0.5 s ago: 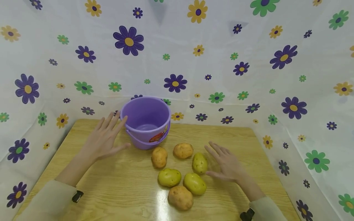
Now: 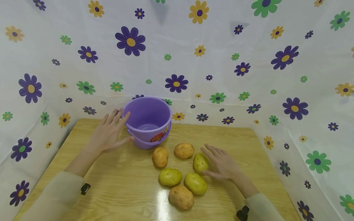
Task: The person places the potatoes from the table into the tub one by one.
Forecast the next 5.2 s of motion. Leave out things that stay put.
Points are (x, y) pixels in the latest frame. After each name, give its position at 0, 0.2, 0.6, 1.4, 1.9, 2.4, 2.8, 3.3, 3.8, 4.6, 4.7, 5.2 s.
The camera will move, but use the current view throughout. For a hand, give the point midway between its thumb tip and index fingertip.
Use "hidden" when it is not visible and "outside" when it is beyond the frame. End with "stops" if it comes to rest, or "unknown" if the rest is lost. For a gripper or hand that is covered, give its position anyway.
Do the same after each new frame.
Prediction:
small yellow-green potato: (201, 163) (201, 163) (201, 163) (201, 163) (201, 164) (201, 163) (202, 163) (202, 161) (200, 157) (191, 149) (190, 149) (185, 143)
right hand: (202, 158) (200, 159) (199, 159) (198, 161) (197, 161) (197, 161) (199, 160) (199, 158) (196, 154) (188, 148) (187, 147) (181, 141)

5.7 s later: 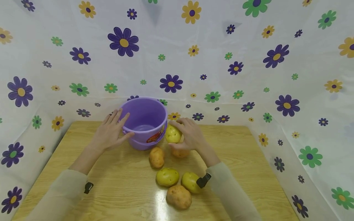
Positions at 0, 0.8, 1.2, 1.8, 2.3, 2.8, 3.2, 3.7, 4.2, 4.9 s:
small yellow-green potato: (174, 134) (165, 123) (161, 120) (153, 117) (149, 117) (149, 119) (149, 120) (142, 128) stops
right hand: (170, 132) (162, 123) (159, 119) (151, 117) (147, 116) (147, 117) (146, 118) (147, 117) (151, 119) (160, 124)

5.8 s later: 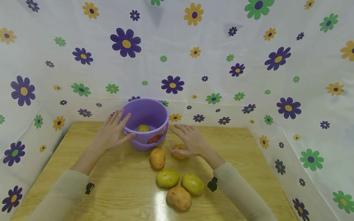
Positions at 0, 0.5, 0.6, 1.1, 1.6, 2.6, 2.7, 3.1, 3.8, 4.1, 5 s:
orange-brown potato: (180, 152) (180, 152) (180, 152) (180, 152) (179, 152) (179, 152) (179, 152) (179, 151) (179, 144) (179, 142) (177, 131)
right hand: (172, 138) (174, 144) (175, 146) (176, 149) (177, 150) (176, 151) (176, 151) (177, 149) (176, 142) (176, 140) (175, 129)

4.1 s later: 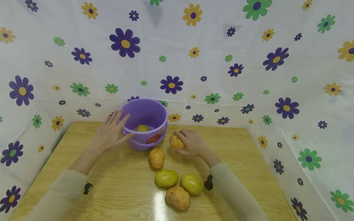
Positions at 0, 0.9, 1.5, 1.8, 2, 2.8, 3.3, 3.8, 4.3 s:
orange-brown potato: (178, 142) (176, 131) (173, 124) (169, 121) (165, 119) (154, 118) (149, 117) (146, 118) (147, 120)
right hand: (175, 140) (174, 129) (170, 122) (166, 120) (163, 118) (153, 117) (148, 116) (145, 117) (146, 118)

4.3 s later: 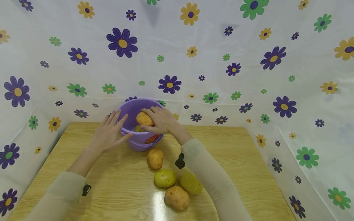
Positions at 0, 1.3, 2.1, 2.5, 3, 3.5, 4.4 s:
right hand: (144, 118) (149, 121) (158, 136) (165, 144) (174, 155) (179, 168) (186, 180)

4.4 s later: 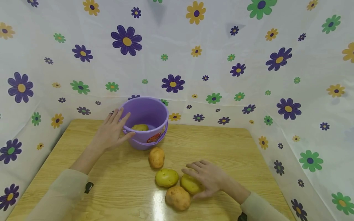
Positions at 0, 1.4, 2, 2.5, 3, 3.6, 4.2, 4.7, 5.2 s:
large yellow-green potato: (191, 184) (191, 185) (191, 185) (191, 184) (191, 182) (192, 174) (190, 163) (187, 155) (182, 147)
right hand: (188, 181) (187, 182) (188, 181) (187, 181) (188, 179) (189, 171) (187, 160) (183, 152) (179, 144)

